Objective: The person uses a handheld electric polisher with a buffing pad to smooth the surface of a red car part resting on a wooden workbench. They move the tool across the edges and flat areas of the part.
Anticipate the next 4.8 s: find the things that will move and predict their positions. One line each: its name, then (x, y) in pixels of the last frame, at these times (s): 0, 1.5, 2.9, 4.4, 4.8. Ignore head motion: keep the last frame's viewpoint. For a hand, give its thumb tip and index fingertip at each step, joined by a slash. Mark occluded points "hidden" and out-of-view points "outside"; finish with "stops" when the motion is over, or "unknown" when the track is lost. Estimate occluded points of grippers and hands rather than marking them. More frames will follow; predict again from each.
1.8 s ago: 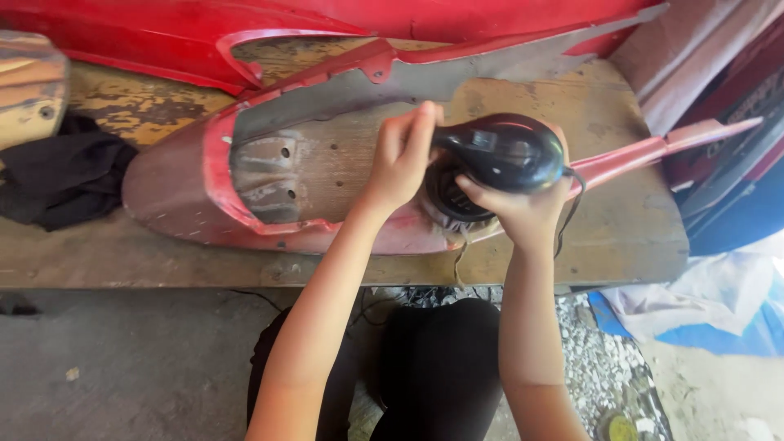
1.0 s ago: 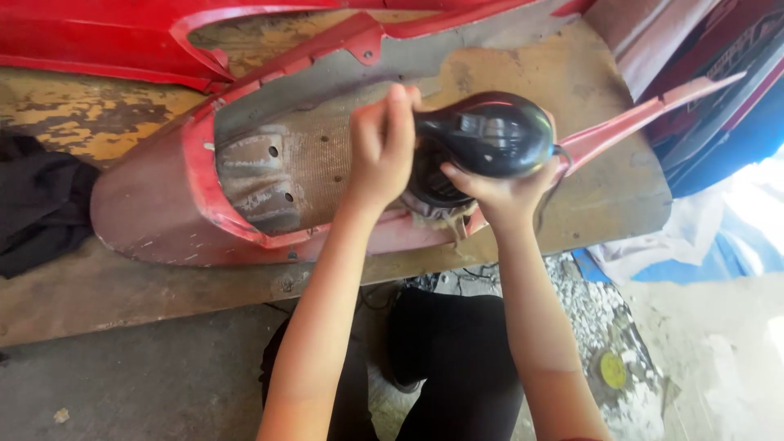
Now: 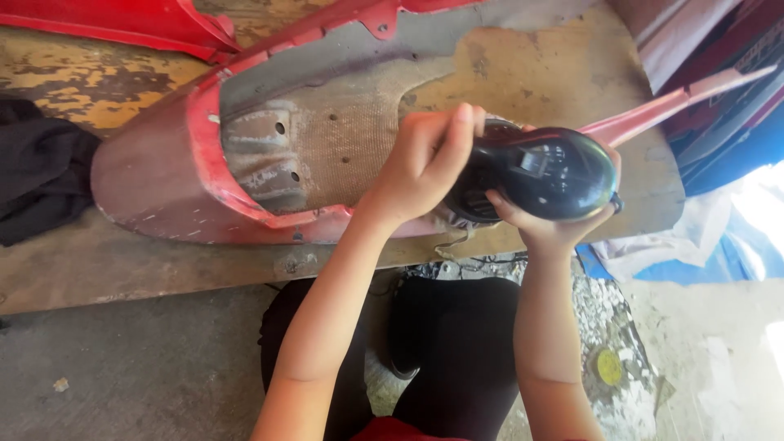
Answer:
black electric polisher: (529, 175) (521, 181) (530, 190) (490, 211) (463, 189)
left hand: (470, 111)/(470, 144) (455, 114)/(460, 154) (473, 131)/(475, 159) (430, 148)/(441, 188) (381, 128)/(399, 167)
right hand: (493, 192)/(576, 136) (485, 197)/(557, 145) (499, 207)/(579, 149) (455, 230)/(512, 174) (437, 218)/(526, 151)

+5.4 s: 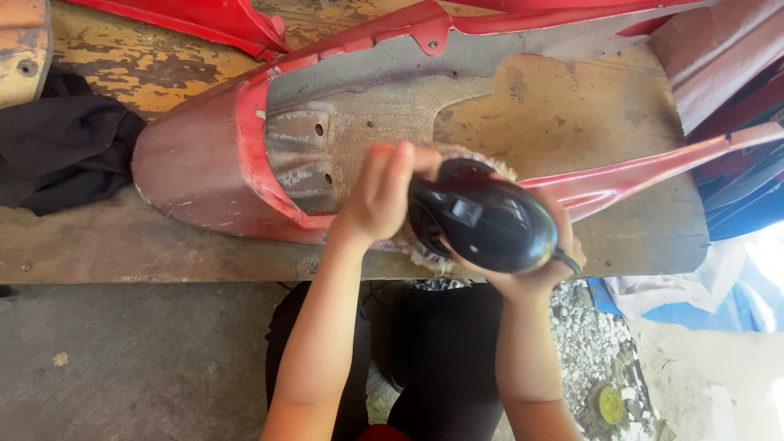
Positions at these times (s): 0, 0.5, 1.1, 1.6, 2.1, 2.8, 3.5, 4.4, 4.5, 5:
black electric polisher: (480, 220) (475, 215) (459, 204) (461, 214) (469, 225) (432, 218) (407, 221) (370, 197) (363, 202) (348, 205)
left hand: (409, 145)/(428, 184) (405, 143)/(419, 183) (384, 137)/(398, 178) (381, 151)/(407, 184) (400, 164)/(419, 191) (353, 154)/(386, 185) (319, 161)/(370, 176) (255, 158)/(303, 184) (249, 158)/(294, 191) (233, 169)/(280, 199)
right hand: (451, 246)/(532, 190) (450, 240)/(532, 184) (436, 227)/(514, 169) (440, 237)/(517, 182) (445, 248)/(538, 197) (410, 244)/(481, 181) (394, 252)/(464, 184) (359, 225)/(413, 152) (355, 234)/(397, 159) (344, 213)/(385, 157)

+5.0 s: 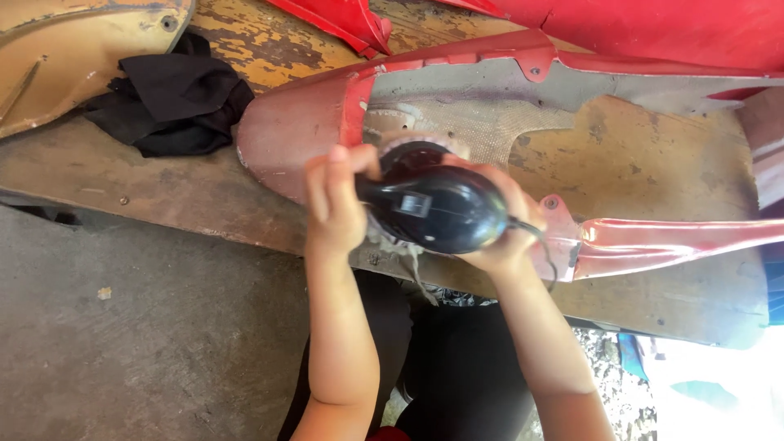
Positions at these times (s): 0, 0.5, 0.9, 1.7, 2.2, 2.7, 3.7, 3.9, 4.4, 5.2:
black electric polisher: (432, 203) (437, 212) (479, 232) (437, 207) (429, 193) (431, 189) (419, 190) (379, 173) (393, 185) (419, 183)
left hand: (339, 149)/(365, 186) (347, 154)/(374, 187) (404, 163)/(417, 198) (348, 159)/(369, 189) (325, 152)/(360, 177) (331, 150)/(364, 175) (322, 153)/(353, 178) (290, 177)/(297, 145) (281, 170)/(328, 175) (321, 156)/(353, 181)
right hand: (426, 210)/(481, 165) (442, 210)/(490, 178) (449, 242)/(515, 198) (468, 209)/(482, 178) (437, 183)/(472, 149) (448, 184)/(476, 151) (410, 193)/(439, 155) (391, 172)/(397, 132) (406, 176)/(416, 141) (432, 177)/(445, 145)

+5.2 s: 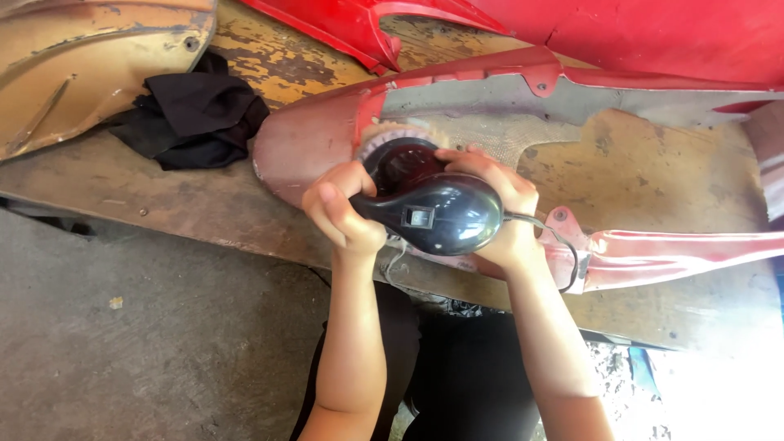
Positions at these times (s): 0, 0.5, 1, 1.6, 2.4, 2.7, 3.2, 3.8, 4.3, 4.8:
black electric polisher: (429, 203) (435, 201) (462, 217) (477, 195) (408, 197) (449, 210) (414, 218) (402, 215) (372, 225) (345, 209)
faded red U-shaped body panel: (496, 162) (495, 168) (507, 194) stops
left hand: (337, 179)/(364, 201) (341, 177)/(373, 196) (369, 174)/(399, 197) (381, 165)/(418, 175) (301, 179)/(343, 202) (373, 182)/(386, 217) (320, 188)/(351, 209) (307, 192)/(336, 222) (267, 199)/(309, 223) (247, 196)/(291, 213)
right hand: (441, 197)/(454, 167) (484, 235)/(501, 234) (485, 279)/(515, 280) (464, 251)/(505, 156) (391, 254)/(447, 156) (427, 264)/(478, 168) (391, 272)/(443, 173) (381, 270)/(430, 175) (347, 274)/(397, 175) (324, 258)/(359, 163)

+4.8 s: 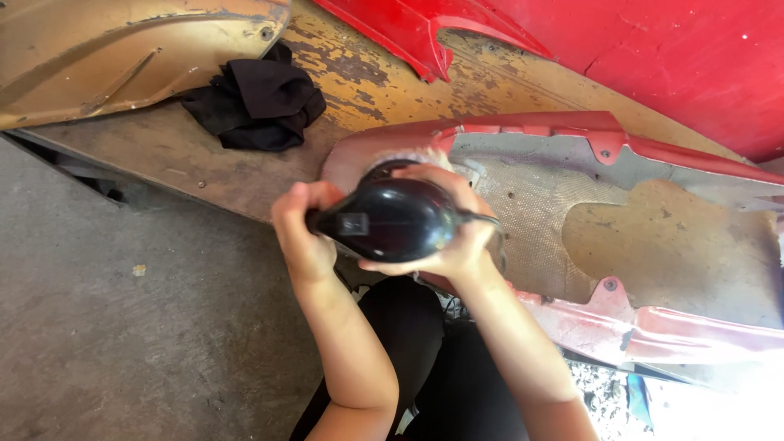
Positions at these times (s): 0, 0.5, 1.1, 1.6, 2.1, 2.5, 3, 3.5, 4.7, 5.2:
black electric polisher: (390, 217) (355, 199) (361, 158) (345, 160) (355, 172) (306, 165) (321, 143) (320, 144) (316, 105) (335, 87)
left hand: (293, 190)/(330, 211) (252, 189)/(297, 216) (260, 141)/(291, 137) (242, 140)/(281, 149) (254, 153)/(288, 158) (207, 155)/(238, 151) (219, 125)/(254, 134) (215, 123)/(251, 149) (213, 78)/(243, 82) (228, 52)/(252, 59)
right hand: (365, 263)/(416, 176) (340, 244)/(379, 153) (342, 186)/(395, 109) (324, 195)/(369, 111) (336, 213)/(381, 127) (289, 204)/(319, 112) (301, 174)/(338, 90) (301, 187)/(331, 95) (297, 129)/(329, 49) (316, 102)/(351, 31)

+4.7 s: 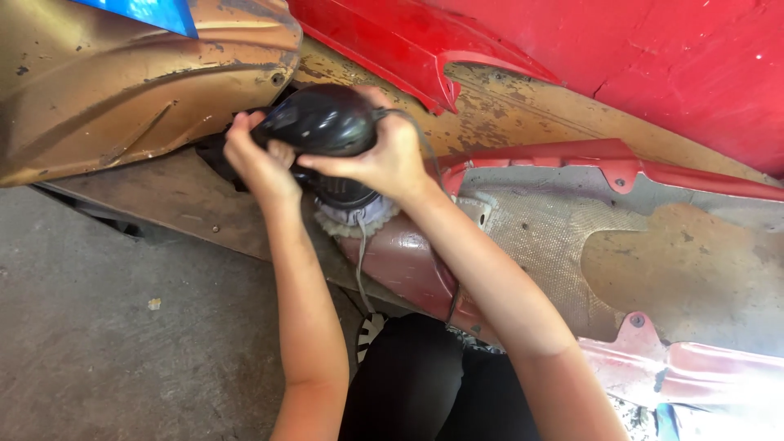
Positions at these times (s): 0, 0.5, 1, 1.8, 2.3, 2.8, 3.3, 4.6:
black electric polisher: (328, 141) (347, 125) (409, 100) (478, 106) (513, 127) (532, 227) (518, 265) (614, 341)
left hand: (233, 118)/(260, 120) (246, 95)/(269, 99) (324, 47)/(347, 57) (409, 33)/(429, 50) (478, 52)/(481, 87) (503, 165)/(492, 194) (445, 191)/(459, 219) (569, 253)/(535, 280)
right hand: (310, 168)/(340, 91) (328, 142)/(362, 75) (393, 100)/(425, 54) (473, 101)/(507, 58) (520, 121)/(541, 102) (532, 244)/(549, 198) (523, 305)/(559, 231) (600, 354)/(666, 315)

